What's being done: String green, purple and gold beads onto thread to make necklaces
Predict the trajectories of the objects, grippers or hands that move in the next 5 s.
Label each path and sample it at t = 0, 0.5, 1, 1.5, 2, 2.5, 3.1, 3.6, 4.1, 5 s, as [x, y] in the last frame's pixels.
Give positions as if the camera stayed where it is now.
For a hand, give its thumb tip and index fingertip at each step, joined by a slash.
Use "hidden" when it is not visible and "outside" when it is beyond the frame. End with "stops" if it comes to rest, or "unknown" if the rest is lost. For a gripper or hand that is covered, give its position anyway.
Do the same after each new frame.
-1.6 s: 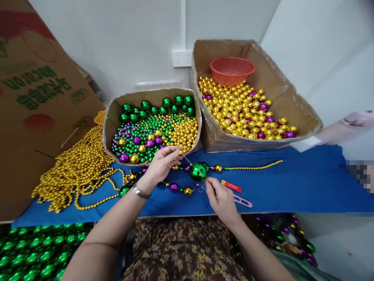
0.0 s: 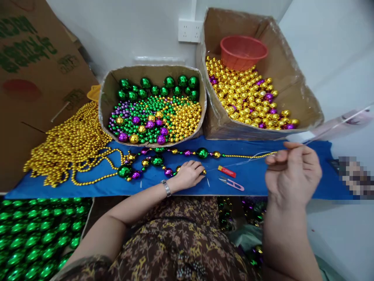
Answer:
green, purple and gold bead necklace: [168, 173] [154, 160] [154, 161] [165, 172] [149, 161] [147, 161] [163, 166] stops
long beading needle: [334, 128] [301, 128] [249, 131] [259, 132] [275, 137] [267, 134] [246, 138] [234, 136] [224, 136] [218, 142]
left hand: [204, 176]/[204, 169] [190, 168]/[193, 161] [223, 159]/[221, 163] [195, 177]/[200, 171] [172, 169]/[175, 164] [172, 168]/[175, 157] [127, 120]/[126, 115] [141, 109]/[141, 108] [159, 130]/[158, 121] [160, 130]/[161, 122]
right hand: [298, 144]/[287, 146] [272, 149]/[262, 149] [238, 153]/[229, 152] [244, 155]/[235, 156] [260, 155]/[252, 156] [252, 154]/[244, 155] [238, 155]/[233, 152] [228, 153]/[224, 151] [223, 155]/[216, 152] [221, 164]/[215, 159]

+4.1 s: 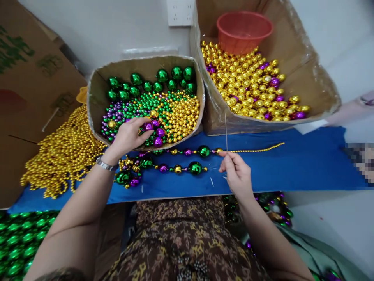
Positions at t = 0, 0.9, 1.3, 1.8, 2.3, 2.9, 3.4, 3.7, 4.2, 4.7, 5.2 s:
long beading needle: [226, 134] [220, 142] [217, 140] [201, 152] [186, 162] [188, 163] [190, 166] [190, 167] [193, 171] [195, 174] [192, 156]
large purple bead: hidden [152, 135] [153, 136] [163, 146] [165, 150] [167, 153] [173, 160] [173, 160] [178, 163] [185, 167] [204, 168]
left hand: [154, 132]/[152, 123] [153, 135]/[154, 125] [153, 136]/[155, 126] [161, 144]/[166, 137] [161, 148]/[167, 141] [165, 151]/[172, 143] [178, 162]/[178, 150] [177, 161]/[177, 152] [180, 164]/[180, 154] [188, 169]/[188, 159] [170, 140]/[170, 132]
right hand: [226, 156]/[219, 152] [225, 167]/[217, 161] [224, 167]/[217, 162] [213, 174]/[206, 168] [204, 180]/[197, 175] [206, 179]/[200, 173] [210, 179]/[205, 174] [209, 180]/[204, 175] [207, 181]/[201, 176] [203, 181]/[197, 176] [213, 177]/[208, 173]

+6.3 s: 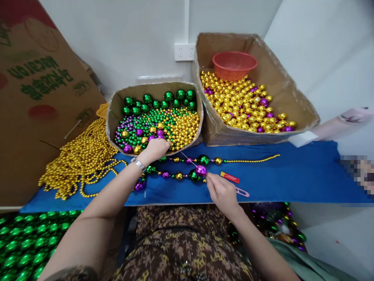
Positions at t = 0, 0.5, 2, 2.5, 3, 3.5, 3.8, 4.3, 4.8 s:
long beading needle: [189, 159] [188, 159] [191, 155] [193, 154] [189, 158] [186, 162] [187, 162] [193, 177] [193, 175]
large purple bead: [200, 170] [197, 169] [201, 168] [201, 167] [199, 170] [196, 173] [196, 174] [204, 180] [204, 179]
small green bead: hidden [175, 148] [195, 160] [194, 160] [192, 162] [189, 165] [189, 165] [197, 174] [197, 173]
medium gold bead: [160, 126] [160, 126] hidden [171, 130] [177, 147] [176, 150] [178, 151] [191, 167] [190, 165]
left hand: [166, 147]/[167, 148] [174, 145]/[178, 145] [162, 124]/[160, 120] [172, 130]/[172, 124] [175, 145]/[176, 139] [179, 147]/[173, 144] [182, 150]/[176, 146] [194, 168]/[187, 157] [194, 166]/[188, 156]
right hand: [208, 178]/[204, 175] [205, 177]/[201, 175] [208, 175]/[204, 172] [208, 175]/[203, 172] [206, 178]/[202, 175] [204, 180]/[200, 178] [205, 180]/[200, 178] [211, 187]/[208, 184] [210, 186]/[206, 183]

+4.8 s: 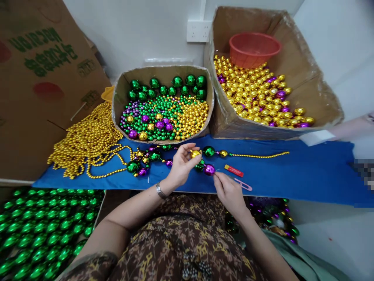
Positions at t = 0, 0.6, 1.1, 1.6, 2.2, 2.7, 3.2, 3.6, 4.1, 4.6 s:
green, purple and gold bead necklace: [169, 163] [169, 163] [177, 161] [183, 160] [193, 165] [212, 159] [197, 161] [196, 160] [206, 169] [193, 174]
long beading needle: [203, 163] [208, 137] [227, 152] [267, 147] [304, 159] [287, 169] [272, 179] stops
large green bead: [199, 165] [199, 165] hidden hidden [204, 167] [215, 163] [214, 165] [214, 163] [211, 170] [203, 170]
large purple bead: [209, 169] [212, 147] [218, 161] [216, 160] [213, 159] [228, 160] [225, 160] [224, 159] [216, 162] [204, 160]
small green bead: [202, 163] [207, 138] hidden hidden hidden hidden hidden hidden hidden hidden
medium gold bead: [195, 155] [185, 127] [177, 107] [177, 107] [177, 107] [177, 107] [177, 107] [177, 107] hidden hidden
left hand: [201, 156]/[194, 145] [183, 119]/[179, 110] [229, 150]/[227, 155] [236, 157]/[231, 162] [229, 155]/[224, 159] [233, 135]/[232, 140] [228, 140]/[224, 145] [223, 135]/[221, 140] [226, 137]/[221, 143] [209, 130]/[206, 136]
right hand: [215, 177]/[211, 173] [217, 154]/[213, 155] [228, 162]/[224, 158] [288, 140]/[277, 142] [337, 155]/[323, 157] [268, 160]/[267, 161] [297, 151]/[292, 146] [292, 145]/[290, 144] [238, 139]/[232, 129] [227, 138]/[216, 128]

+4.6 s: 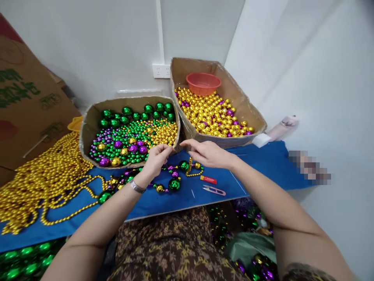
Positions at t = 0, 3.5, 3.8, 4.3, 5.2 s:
green, purple and gold bead necklace: [159, 189] [148, 200] [150, 192] stops
large green bead: [174, 185] [176, 194] [174, 193] [166, 195] [165, 178]
large purple bead: [175, 175] [168, 185] [169, 180] [163, 181] [160, 175]
left hand: [175, 148]/[174, 153] [193, 163]/[184, 169] [182, 156]/[172, 164] [173, 158]/[175, 157] [171, 159]/[175, 153]
right hand: [189, 153]/[180, 146] [73, 92]/[80, 106] [140, 154]/[143, 152] [179, 168]/[179, 170] [177, 164]/[178, 167]

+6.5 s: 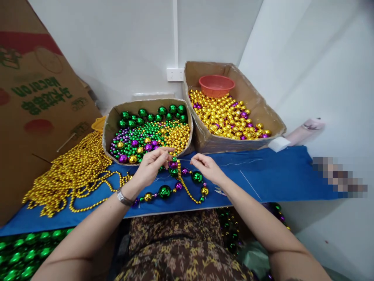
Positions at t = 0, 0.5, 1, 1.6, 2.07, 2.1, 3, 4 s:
green, purple and gold bead necklace: [164, 192] [164, 195] [162, 179] [176, 185] [173, 187] [173, 187] [172, 190] [171, 193]
large green bead: [174, 171] [176, 171] [170, 144] [177, 155] hidden hidden hidden hidden
large purple bead: [173, 164] [177, 164] [173, 120] [173, 138] hidden hidden hidden hidden
left hand: [169, 153]/[170, 161] [173, 145]/[173, 152] [174, 65]/[158, 89] [165, 97]/[158, 115] [188, 141]/[181, 151] [188, 140]/[181, 150] [183, 144]/[180, 155] [180, 145]/[180, 154]
right hand: [192, 159]/[190, 163] [189, 158]/[194, 167] [209, 105]/[218, 116] [199, 127]/[211, 136] [204, 146]/[206, 151] [204, 146]/[205, 151] [192, 155]/[197, 159] [193, 160]/[193, 165]

